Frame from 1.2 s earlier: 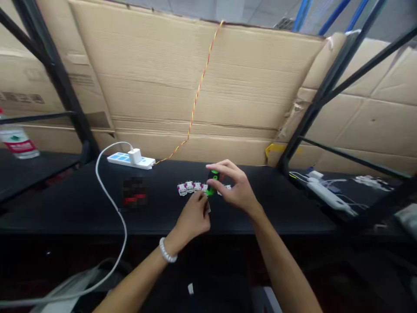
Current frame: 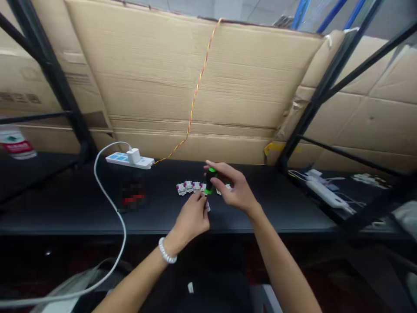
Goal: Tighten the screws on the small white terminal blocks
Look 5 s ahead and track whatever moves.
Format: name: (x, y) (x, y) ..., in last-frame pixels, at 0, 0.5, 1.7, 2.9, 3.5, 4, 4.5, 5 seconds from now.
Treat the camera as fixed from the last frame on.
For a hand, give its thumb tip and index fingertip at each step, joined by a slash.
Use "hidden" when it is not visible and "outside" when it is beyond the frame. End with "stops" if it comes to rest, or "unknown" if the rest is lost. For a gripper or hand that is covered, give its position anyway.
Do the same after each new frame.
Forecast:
green and black screwdriver: (210, 182) (212, 182) (211, 180) (296, 190) stops
left hand: (205, 208)/(209, 209) (204, 208)/(209, 210) (204, 209)/(209, 211) (229, 198)/(232, 202) (228, 202)/(231, 205) (222, 201)/(229, 204) (224, 208)/(226, 212) (220, 200)/(225, 204)
right hand: (212, 180)/(204, 163) (209, 182)/(203, 168) (210, 180)/(201, 163) (312, 185)/(322, 171) stops

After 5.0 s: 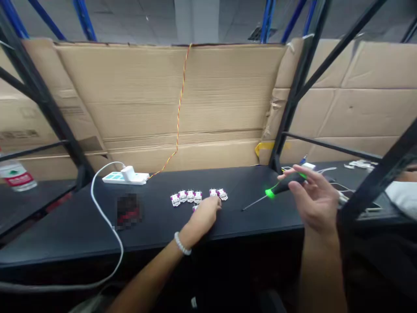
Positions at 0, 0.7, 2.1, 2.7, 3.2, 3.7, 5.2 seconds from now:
green and black screwdriver: (278, 188) (268, 188) (253, 190) (236, 195) (223, 196) (219, 196) (203, 189)
small white and magenta terminal block: (195, 208) (200, 215) stops
left hand: (215, 206)/(220, 209) (198, 211)/(202, 215) (199, 216)/(203, 221) (203, 221)/(205, 226) stops
right hand: (287, 182)/(294, 167) (276, 182)/(281, 168) (257, 186)/(259, 172) (240, 192)/(239, 178) (227, 195)/(227, 178) (223, 195)/(222, 178) (199, 190)/(194, 169)

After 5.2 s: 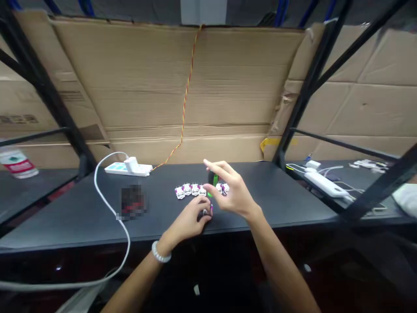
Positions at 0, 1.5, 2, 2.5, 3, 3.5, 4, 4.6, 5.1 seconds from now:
right hand: (208, 184)/(203, 162) (212, 185)/(203, 166) (206, 188)/(204, 172) (213, 186)/(204, 168) (208, 188)/(206, 170) (213, 186)/(206, 167) (211, 188)/(204, 175) (212, 188)/(206, 172) (214, 185)/(207, 172)

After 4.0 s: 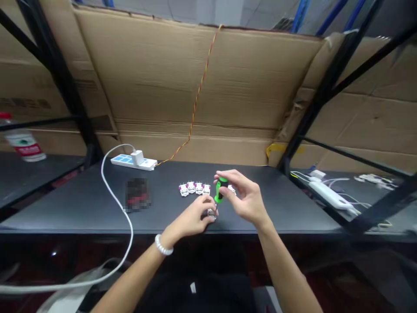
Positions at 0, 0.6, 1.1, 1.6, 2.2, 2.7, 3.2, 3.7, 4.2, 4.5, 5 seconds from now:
green and black screwdriver: (220, 191) (222, 189) (224, 189) (264, 194) (276, 195) (279, 196) (295, 196) (297, 197) (296, 197) stops
small white and magenta terminal block: (212, 212) (212, 213) (212, 213) (213, 201) (210, 191) (210, 190) hidden hidden hidden hidden hidden
small white and magenta terminal block: (222, 189) (222, 189) (222, 189) (222, 189) (222, 189) (222, 189) (221, 193) (215, 210) stops
left hand: (214, 219)/(217, 218) (214, 219)/(217, 218) (214, 219)/(218, 218) (213, 206)/(221, 197) (208, 197)/(212, 187) (211, 195)/(215, 187) (218, 197)/(221, 194) (219, 201)/(222, 200) (222, 195)/(226, 197) stops
right hand: (219, 187)/(214, 174) (220, 187)/(215, 171) (222, 185)/(216, 171) (270, 185)/(273, 175) (279, 186)/(282, 177) (282, 186)/(284, 176) (297, 187)/(301, 177) (299, 187)/(304, 177) (298, 187)/(303, 177) (299, 187)/(302, 177) (296, 187)/(297, 178)

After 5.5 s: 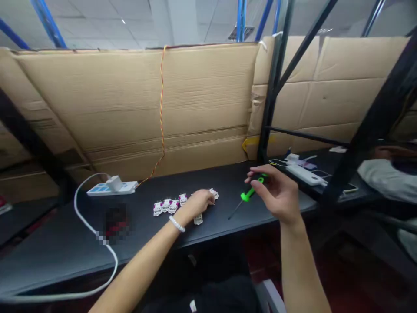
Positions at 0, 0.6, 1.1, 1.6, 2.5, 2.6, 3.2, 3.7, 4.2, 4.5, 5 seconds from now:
green and black screwdriver: (251, 191) (215, 198) (204, 209) (203, 210) (211, 208) (213, 205) (234, 206) (223, 193) (209, 194) (208, 195) (195, 195)
left hand: (209, 202)/(214, 206) (196, 195)/(202, 199) (185, 203)/(188, 207) (178, 217)/(191, 215) (194, 216)/(197, 221) (195, 217)/(198, 221) (194, 220)/(200, 222) (196, 225)/(200, 227) (196, 226)/(200, 227) (196, 226)/(201, 226) (198, 225)/(203, 223)
right hand: (251, 181)/(250, 172) (202, 198)/(201, 201) (191, 208)/(188, 214) (189, 211)/(191, 221) (200, 212)/(201, 216) (203, 208)/(203, 213) (216, 189)/(216, 189) (225, 182)/(227, 165) (208, 189)/(210, 174) (207, 190)/(207, 175) (198, 192)/(189, 177)

